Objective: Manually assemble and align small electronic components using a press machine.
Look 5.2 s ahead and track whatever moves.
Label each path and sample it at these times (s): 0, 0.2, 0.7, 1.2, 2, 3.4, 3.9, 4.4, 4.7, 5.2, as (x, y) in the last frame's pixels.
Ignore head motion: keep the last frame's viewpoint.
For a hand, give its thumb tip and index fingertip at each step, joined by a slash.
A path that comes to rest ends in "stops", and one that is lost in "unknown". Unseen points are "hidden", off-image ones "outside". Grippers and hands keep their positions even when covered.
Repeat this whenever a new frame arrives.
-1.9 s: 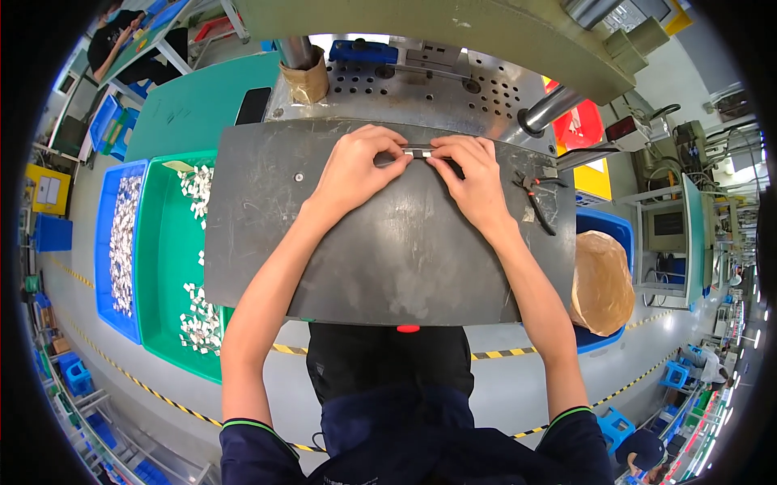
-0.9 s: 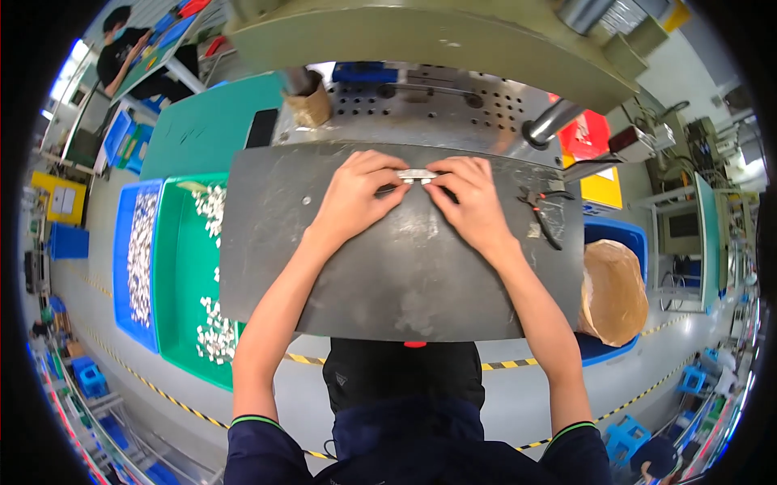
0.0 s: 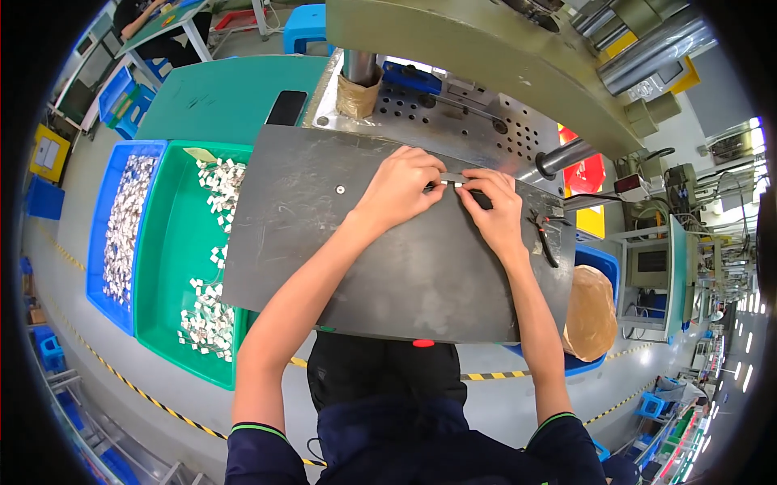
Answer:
metal insert bar with attached cables: (452, 178) (455, 173) (459, 177) (452, 172) (452, 172) (452, 172) (452, 172) (450, 174) (454, 205) (448, 218)
metal insert bar: hidden hidden hidden hidden hidden (462, 217) (437, 272) stops
grooved metal mold base: hidden hidden hidden hidden (434, 239) (457, 221) stops
metal mold cover block: hidden hidden hidden (497, 71) (465, 264) (536, 196) stops
short cable with white connectors: hidden hidden hidden hidden hidden (429, 220) (419, 247) (410, 272) stops
short cable with white connectors: hidden hidden hidden hidden hidden (503, 228) (486, 255) (471, 279) stops
left hand: (441, 187)/(433, 186) (441, 183)/(437, 178) (447, 188)/(454, 166) (418, 171)/(421, 145) (403, 273)/(421, 235) (431, 205)/(436, 202) (408, 273)/(412, 265) (418, 174)/(430, 165) (431, 201)/(446, 193) (427, 234)/(441, 217)
right hand: (460, 191)/(466, 186) (461, 186)/(469, 173) (497, 97)/(527, 75) (480, 72)/(502, 54) (444, 286)/(452, 237) (507, 220)/(492, 212) (465, 280)/(464, 267) (472, 185)/(467, 171) (478, 215)/(470, 206) (465, 237)/(464, 221)

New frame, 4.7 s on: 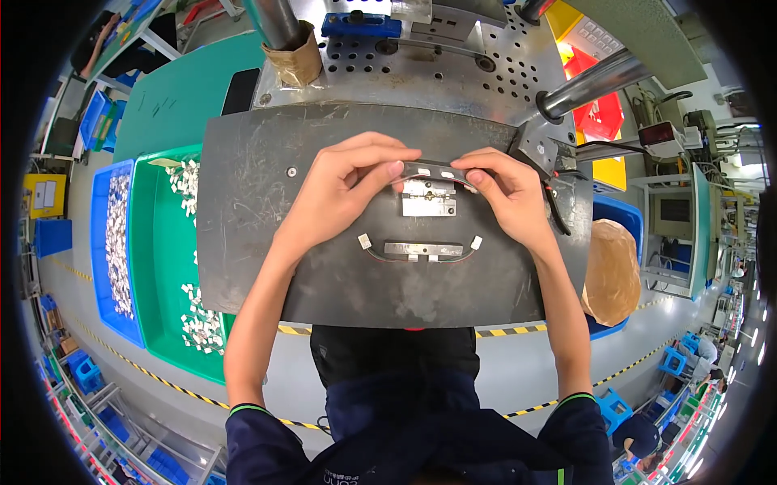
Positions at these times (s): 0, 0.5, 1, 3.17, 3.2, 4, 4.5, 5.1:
metal insert bar with attached cables: (430, 169) (428, 183) (427, 182) (436, 187) stops
metal mold cover block: (535, 149) (535, 149) (535, 149) (528, 212) (528, 212) (542, 218) (539, 224) (514, 289)
black and orange cutting pliers: (552, 200) (552, 200) (552, 200) (544, 223) (544, 223) (585, 264) (603, 284) (526, 298)
left hand: (398, 169)/(417, 155) (404, 206)/(417, 184) (396, 195)/(420, 181) (495, 220)/(507, 180) (494, 221)/(507, 181) (501, 225)/(516, 185) (511, 236)/(508, 194) (507, 302)/(501, 245)
right hand: (465, 176)/(453, 166) (452, 204)/(447, 186) (450, 197)/(441, 176) (535, 243)/(549, 244) (536, 242)/(550, 244) (608, 284)/(603, 291) (606, 291)/(587, 288) (496, 313)/(501, 315)

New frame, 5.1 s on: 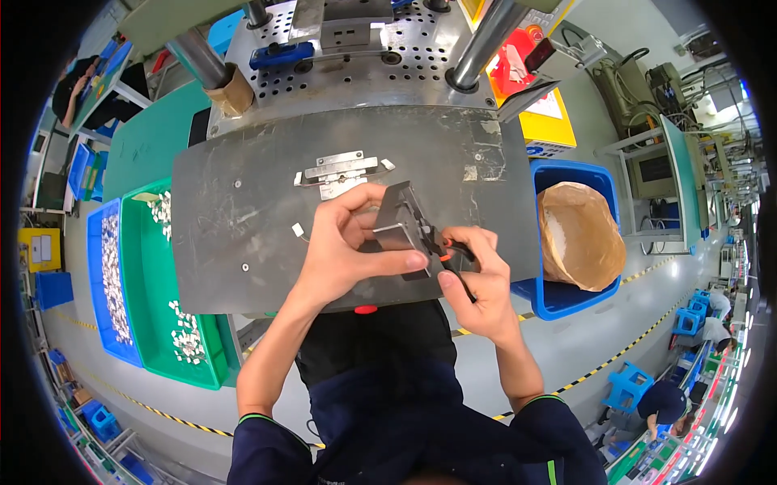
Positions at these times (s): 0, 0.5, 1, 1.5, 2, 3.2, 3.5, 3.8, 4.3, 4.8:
metal mold cover block: (398, 230) (359, 293) (358, 280) (340, 204) (340, 172) (393, 9) (360, 15) (372, 13) (329, 7) hidden
black and orange cutting pliers: (447, 253) (598, 264) (463, 173) stops
left hand: (422, 257)/(408, 205) (359, 307)/(359, 278) (365, 308)/(365, 254) (345, 236)/(340, 177) (348, 207)/(344, 147) (349, 153)/(354, 143) (356, 162)/(361, 157) (363, 155)/(365, 152) (327, 318)/(334, 307) (280, 320)/(274, 318)
right hand: (434, 281)/(444, 284) (610, 248)/(599, 254) (449, 215)/(449, 199) (383, 240)/(368, 205) (368, 206)/(349, 139) (376, 19)/outside (376, 14)/outside outside (414, 158)/(400, 150) (473, 294)/(474, 299)

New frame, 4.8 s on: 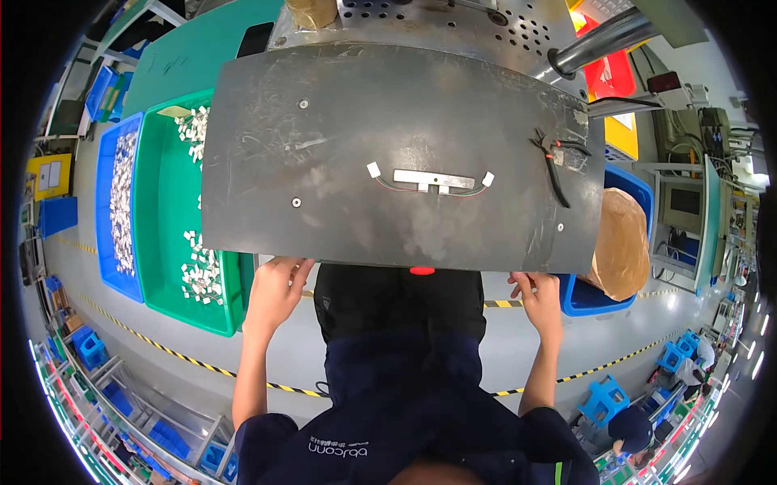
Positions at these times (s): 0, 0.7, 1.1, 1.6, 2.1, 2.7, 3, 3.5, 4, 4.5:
short cable with white connectors: (392, 188) (391, 188) (395, 227) (419, 228) (442, 229) (438, 225) (438, 226) (437, 222) (424, 215) (424, 216)
short cable with white connectors: (470, 194) (470, 194) (470, 194) (470, 194) (476, 178) (480, 177) (479, 183) (478, 172) (481, 176) (491, 215)
left hand: (312, 267)/(304, 263) (371, 190)/(372, 165) (370, 237)/(370, 222) (412, 254)/(420, 235) (420, 195)/(421, 188) (428, 200)/(419, 184) (425, 200)/(419, 185) (425, 195)/(418, 180) stops
right hand: (513, 274)/(512, 280) (432, 288)/(429, 286) (450, 243)/(445, 245) (414, 262)/(414, 254) (456, 207)/(453, 196) (455, 200)/(470, 197) (454, 202)/(468, 201) (453, 193)/(466, 193) (504, 163)/(500, 144) (501, 229)/(505, 219)

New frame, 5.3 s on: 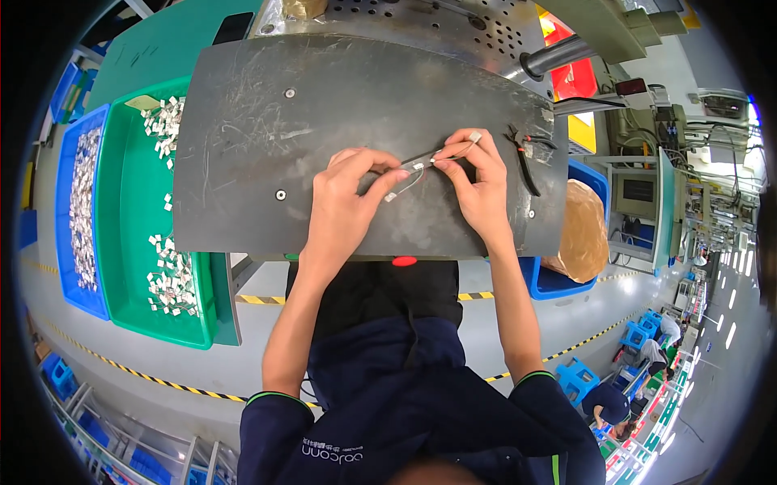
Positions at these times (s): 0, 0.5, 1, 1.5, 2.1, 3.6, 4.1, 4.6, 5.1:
metal insert bar: (420, 160) (420, 167) (413, 149) (410, 82) (416, 83) stops
short cable with white connectors: (410, 184) (408, 196) (397, 178) (408, 87) stops
short cable with white connectors: (455, 153) (443, 190) (436, 172) (434, 111) (426, 92) (433, 93) (426, 91) stops
left hand: (400, 174)/(392, 167) (394, 180)/(389, 163) (408, 156)/(404, 145) (407, 95)/(406, 76) (394, 99)/(390, 92) (387, 94)/(386, 89) (397, 95)/(399, 88) stops
right hand: (438, 161)/(440, 155) (446, 175)/(448, 150) (427, 157)/(427, 142) (419, 98)/(421, 80) (427, 105)/(434, 97) (444, 102)/(453, 95) (427, 102)/(432, 95) stops

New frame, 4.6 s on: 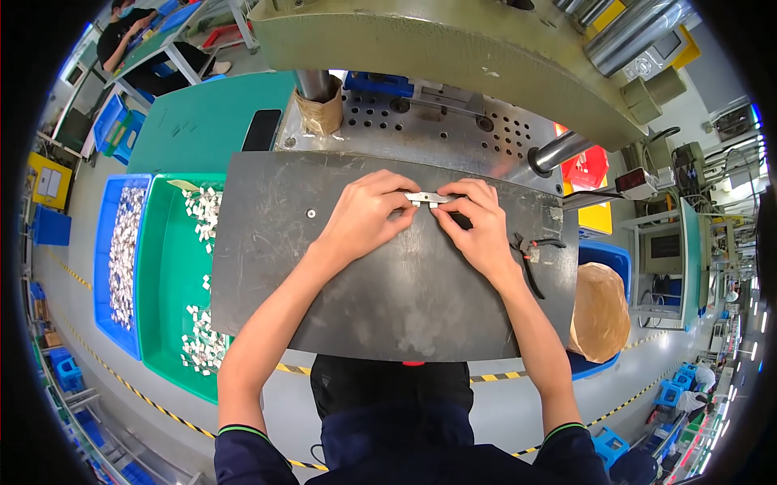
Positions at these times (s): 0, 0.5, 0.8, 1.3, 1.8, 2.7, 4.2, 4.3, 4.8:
grooved metal mold base: hidden hidden hidden hidden hidden hidden (431, 280) (427, 289) (422, 249)
metal mold cover block: hidden hidden hidden hidden hidden (467, 68) (439, 266) (434, 274) (501, 212)
short cable with white connectors: (416, 204) (417, 202) (414, 204) (410, 202) (411, 200) (418, 198) (392, 197) stops
short cable with white connectors: (435, 205) (435, 203) (433, 205) (430, 204) (431, 202) (436, 199) (451, 200) stops
left hand: (409, 210)/(409, 205) (410, 208)/(410, 202) (406, 210)/(407, 203) (404, 210)/(402, 203) (405, 207)/(406, 200) (411, 205)/(412, 198) (393, 290)/(402, 255) (396, 297)/(410, 260) (397, 271)/(400, 231)

